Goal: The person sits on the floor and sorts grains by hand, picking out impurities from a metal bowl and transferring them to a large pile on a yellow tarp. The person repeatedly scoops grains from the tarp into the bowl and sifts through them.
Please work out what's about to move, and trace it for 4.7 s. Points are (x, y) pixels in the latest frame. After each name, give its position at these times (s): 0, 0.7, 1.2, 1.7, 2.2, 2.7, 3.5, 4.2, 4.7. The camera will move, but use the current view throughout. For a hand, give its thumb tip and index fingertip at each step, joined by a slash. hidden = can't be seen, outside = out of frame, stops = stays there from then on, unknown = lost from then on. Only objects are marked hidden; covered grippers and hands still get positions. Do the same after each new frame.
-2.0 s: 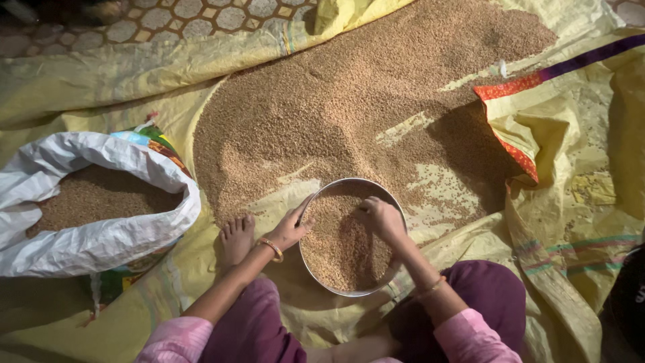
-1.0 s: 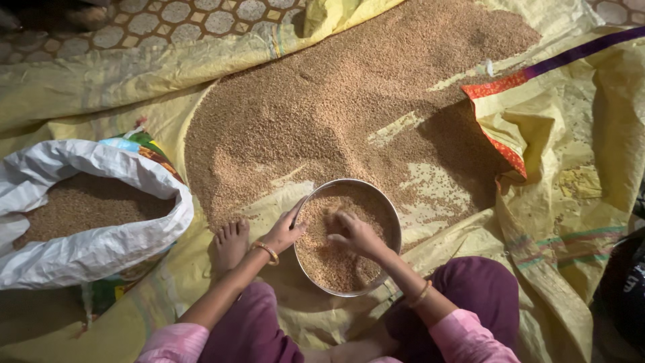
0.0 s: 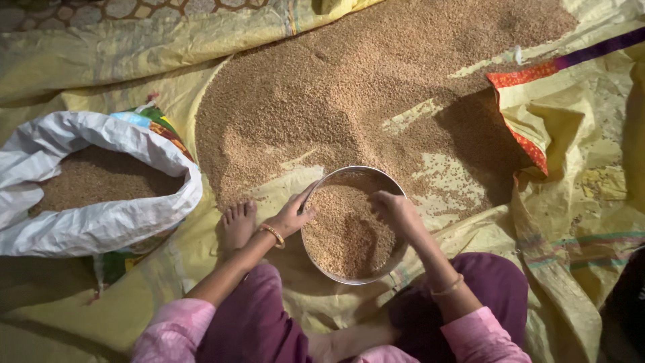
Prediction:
right hand: (374, 204)/(369, 200) (351, 215)/(348, 214) (359, 209)/(361, 211) (362, 207)/(362, 212) (405, 184)/(396, 191) (385, 203)/(386, 189) (366, 224)/(369, 226) (348, 213)/(364, 187) (337, 223)/(352, 190)

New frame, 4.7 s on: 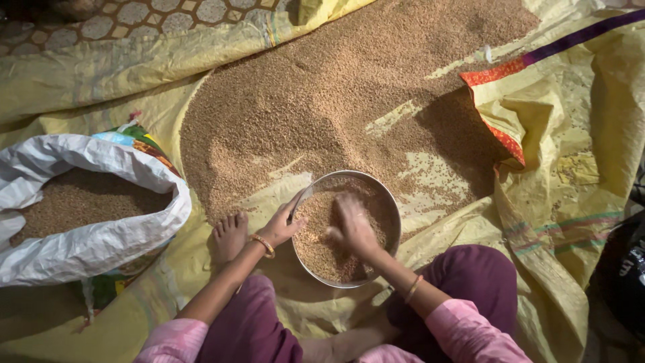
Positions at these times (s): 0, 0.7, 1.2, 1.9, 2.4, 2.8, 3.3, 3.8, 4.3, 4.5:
right hand: (325, 229)/(338, 195) (315, 273)/(311, 268) (323, 279)/(320, 276) (342, 269)/(344, 277) (342, 253)/(335, 259) (343, 231)/(329, 222) (351, 220)/(341, 205) (344, 249)/(332, 242) (364, 225)/(351, 219) (376, 230)/(378, 219)

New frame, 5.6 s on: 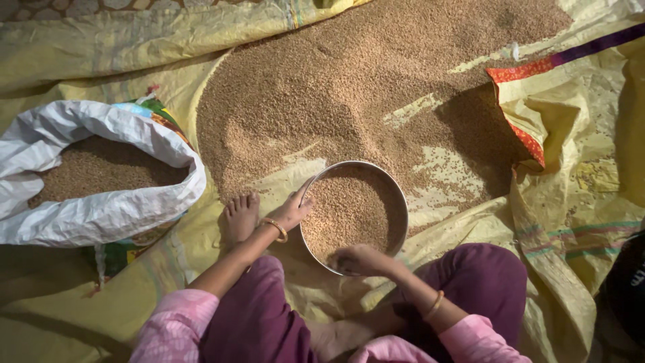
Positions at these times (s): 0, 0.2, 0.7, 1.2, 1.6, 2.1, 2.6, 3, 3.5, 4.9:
left hand: (316, 200)/(311, 176) (315, 198)/(311, 175) (308, 197)/(309, 177) (310, 195)/(310, 176) (312, 196)/(311, 176) (315, 202)/(302, 186) (314, 197)/(303, 207) (317, 200)/(309, 201) (319, 200)/(307, 205) (317, 198)/(311, 198)
right hand: (339, 268)/(334, 265) (326, 244)/(316, 231) (350, 255)/(344, 254) (331, 247)/(334, 243) (362, 218)/(360, 216) (384, 194)/(377, 194) (352, 213)/(360, 195) (323, 224)/(323, 198) (362, 212)/(359, 210) (315, 241)/(309, 212)

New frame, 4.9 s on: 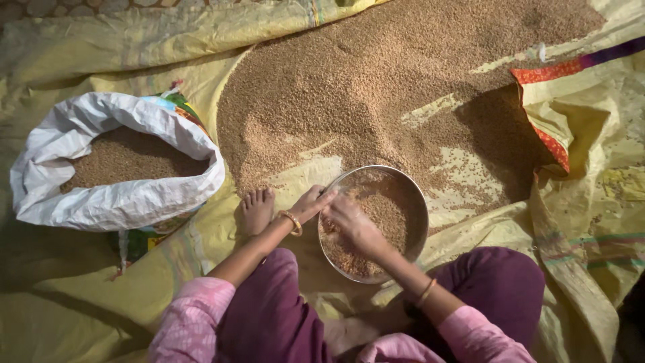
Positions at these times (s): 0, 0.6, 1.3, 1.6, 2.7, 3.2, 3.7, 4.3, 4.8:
left hand: (334, 195)/(327, 194) (334, 193)/(325, 197) (336, 194)/(329, 195) (335, 193)/(327, 197) (337, 196)/(325, 195) (337, 194)/(326, 194) (336, 194)/(326, 191) (336, 195)/(336, 176) (336, 192)/(336, 173)
right hand: (330, 236)/(326, 208) (370, 218)/(376, 209) (355, 218)/(370, 191) (350, 249)/(346, 243) (376, 252)/(373, 256) (399, 185)/(394, 177) (361, 214)/(363, 197) (349, 239)/(349, 235) (382, 209)/(379, 202)

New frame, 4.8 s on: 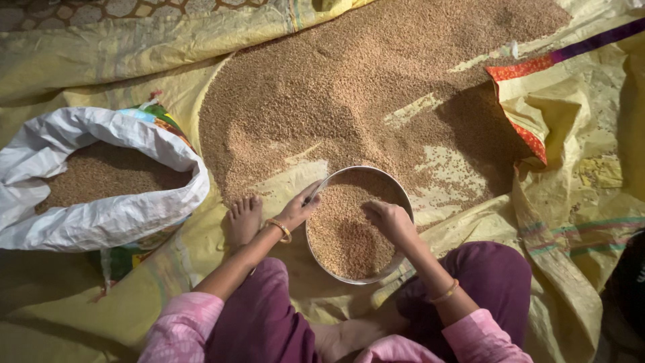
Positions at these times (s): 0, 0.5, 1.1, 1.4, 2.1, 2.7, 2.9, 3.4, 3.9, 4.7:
right hand: (367, 213)/(365, 207) (361, 226)/(367, 220) (372, 208)/(387, 191) (332, 219)/(344, 183) (365, 214)/(366, 210) (357, 232)/(354, 227) (351, 255)/(349, 255) (333, 247)/(313, 234) (375, 250)/(365, 247) (374, 251)/(369, 250)

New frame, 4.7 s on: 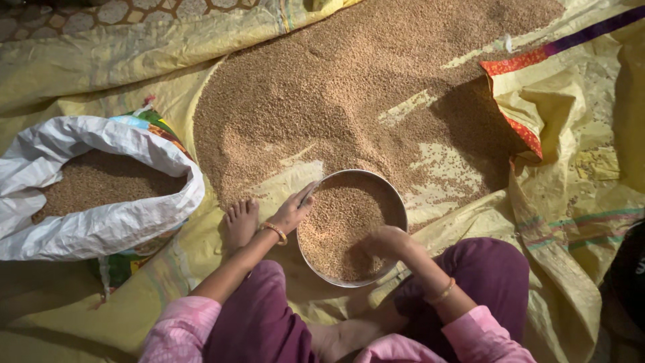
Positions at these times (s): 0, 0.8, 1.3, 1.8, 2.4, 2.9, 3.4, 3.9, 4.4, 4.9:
round metal sieve with grain: (352, 228) (353, 227) (353, 227) (353, 227) (353, 228) (350, 228) (351, 227) (353, 226) (316, 166) (330, 178)
left hand: (314, 200)/(315, 181) (314, 200)/(315, 181) (316, 199)/(318, 181) (315, 200)/(316, 179) (314, 200)/(314, 182) (311, 201)/(311, 183) (311, 199)/(310, 182) (312, 197)/(310, 186) (250, 156)/(262, 160) (267, 169)/(279, 181)
right hand: (372, 248)/(367, 247) (328, 263)/(316, 250) (361, 207)/(361, 195) (338, 211)/(347, 187) (337, 244)/(328, 243) (359, 210)/(360, 207) (349, 272)/(332, 272) (394, 186)/(393, 179) (374, 184)/(378, 163) (422, 168)/(389, 170)

